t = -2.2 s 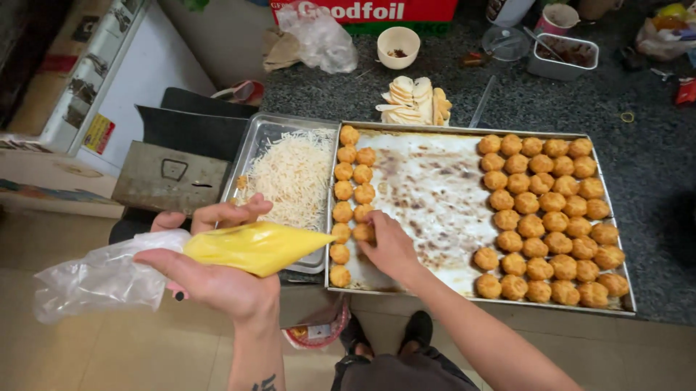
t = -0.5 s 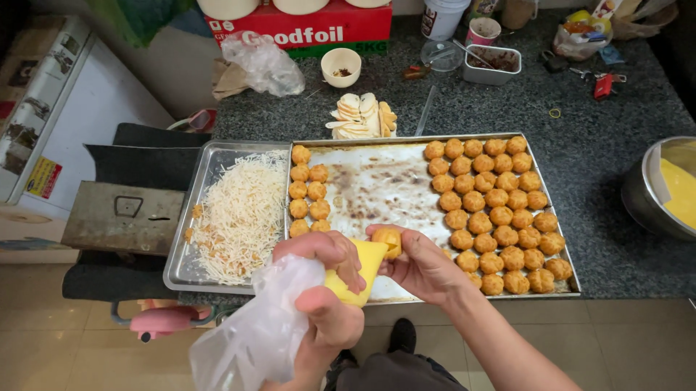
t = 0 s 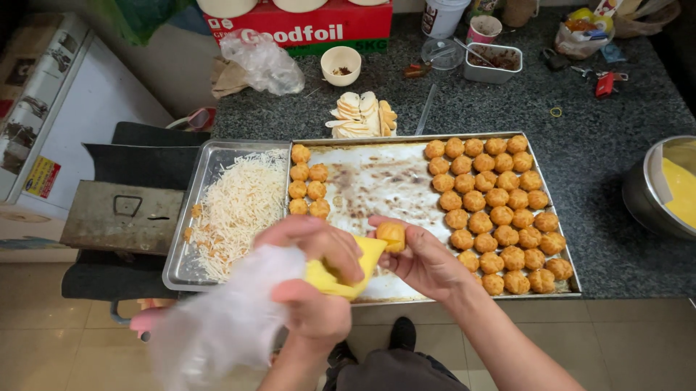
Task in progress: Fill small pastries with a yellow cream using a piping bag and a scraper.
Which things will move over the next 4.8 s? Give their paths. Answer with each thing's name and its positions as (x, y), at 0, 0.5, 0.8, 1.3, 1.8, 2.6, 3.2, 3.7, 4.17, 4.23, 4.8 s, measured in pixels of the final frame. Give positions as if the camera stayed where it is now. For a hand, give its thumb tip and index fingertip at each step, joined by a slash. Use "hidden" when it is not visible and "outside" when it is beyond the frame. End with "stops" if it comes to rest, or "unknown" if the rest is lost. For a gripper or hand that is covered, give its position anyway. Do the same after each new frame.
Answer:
piping bag of yellow cream: (288, 285) (236, 252) (224, 255) (115, 276) (127, 254) (379, 195) (393, 186) (310, 176) (265, 179) (262, 180) (185, 209)
small golden puff pastry: (390, 236) (449, 223) (438, 238) stops
small golden puff pastry: (317, 227) (317, 227) (317, 227) (317, 227) (334, 213) (420, 187) (430, 187) (408, 187) (437, 209) (435, 214) (432, 218)
left hand: (280, 298)/(313, 225) (175, 266)/(219, 203) (166, 266)/(210, 209) (32, 312)/(78, 241) (49, 273)/(99, 218) (381, 205)/(382, 165) (400, 185)/(397, 160) (289, 172)/(319, 140) (225, 176)/(255, 145) (223, 178)/(253, 148) (130, 224)/(152, 181)
right hand: (410, 231)/(374, 222) (443, 229)/(445, 211) (436, 244)/(437, 228) (319, 244)/(325, 219) (339, 217)/(334, 200) (435, 187)/(405, 180) (445, 187)/(413, 180) (421, 194)/(400, 176) (437, 215)/(438, 198) (436, 222)/(435, 205) (343, 218)/(341, 195)

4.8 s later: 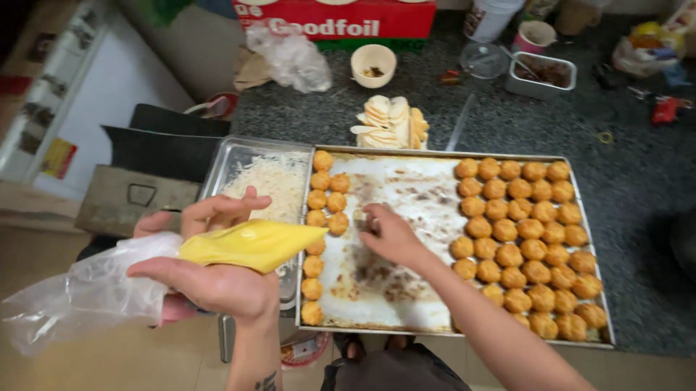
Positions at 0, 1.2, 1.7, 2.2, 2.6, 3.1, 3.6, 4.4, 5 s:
piping bag of yellow cream: (201, 252) (331, 251) (368, 248) (366, 248) (294, 216) (264, 218) (166, 244) (222, 213) (350, 246)
small golden puff pastry: (338, 223) (423, 224) (420, 225) (420, 225) (477, 195) (458, 220) stops
small golden puff pastry: (336, 202) (336, 202) (336, 202) (336, 202) (336, 202) (336, 202) (336, 206) (385, 203) (418, 224)
left hand: (137, 277)/(166, 214) (303, 276)/(339, 213) (385, 255)/(385, 215) (377, 256)/(384, 207) (258, 223)/(286, 168) (219, 228)/(250, 178) (94, 263)/(128, 211) (162, 228)/(207, 171) (348, 252)/(374, 210)
right hand: (365, 237)/(365, 211) (435, 237)/(411, 206) (432, 239)/(405, 213) (432, 240)/(404, 209) (470, 209)/(478, 185) (450, 227)/(451, 200) (341, 220)/(349, 201) (400, 212)/(375, 190) (430, 232)/(399, 213)

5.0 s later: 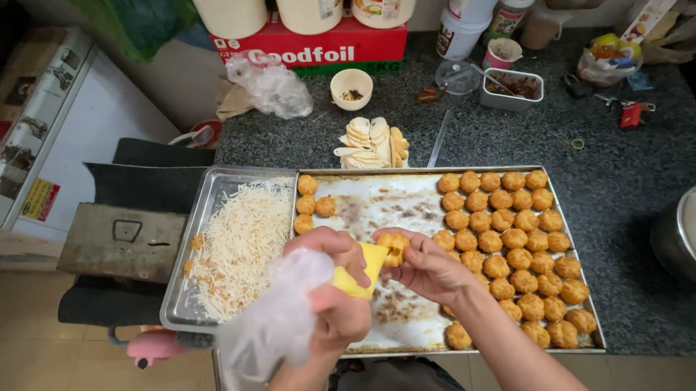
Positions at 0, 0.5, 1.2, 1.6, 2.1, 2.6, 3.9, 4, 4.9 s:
piping bag of yellow cream: (315, 282) (322, 290) (262, 265) (241, 251) (201, 253) (41, 289) (273, 280) (291, 279) (283, 272)
small golden puff pastry: (393, 248) (395, 253) (423, 226) (450, 211) (434, 223) stops
small golden puff pastry: (325, 206) (325, 206) (325, 206) (325, 206) (325, 206) (327, 200) (377, 243) (376, 245) (382, 246)
left hand: (309, 292)/(341, 242) (335, 294)/(346, 251) (215, 282)/(256, 219) (179, 263)/(221, 211) (139, 269)/(172, 220) outside (254, 294)/(325, 260) (285, 286)/(347, 282) (270, 282)/(344, 280)
right hand: (406, 255)/(377, 236) (409, 259)/(377, 241) (425, 242)/(414, 215) (448, 221)/(451, 202) (412, 221)/(418, 199) (331, 211)/(330, 191) (392, 247)/(365, 236) (393, 248)/(364, 237) (396, 253)/(369, 230)

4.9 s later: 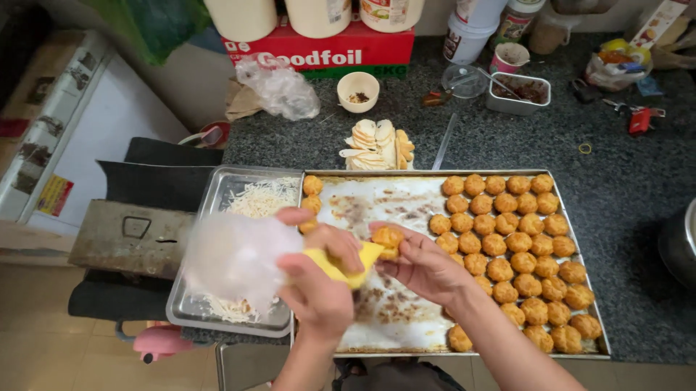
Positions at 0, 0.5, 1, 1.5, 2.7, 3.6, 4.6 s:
piping bag of yellow cream: (291, 261) (238, 243) (187, 265) (109, 336) (208, 283) (303, 312) (280, 273)
small golden puff pastry: (387, 241) (447, 190) (439, 198) (432, 204) stops
small golden puff pastry: (307, 333) (307, 333) (307, 333) (289, 343) (379, 243) (383, 252) (394, 245)
left hand: (280, 269)/(351, 271) (182, 246)/(215, 208) (126, 280)/(157, 240) (28, 357)/(77, 310) (142, 298)/(189, 239) (318, 317)/(357, 311) (255, 278)/(290, 227)
right hand: (401, 248)/(374, 226) (442, 198)/(446, 182) (398, 209)/(405, 189) (308, 340)/(282, 336) (390, 251)/(370, 223) (397, 249)/(370, 237) (400, 256)/(385, 229)

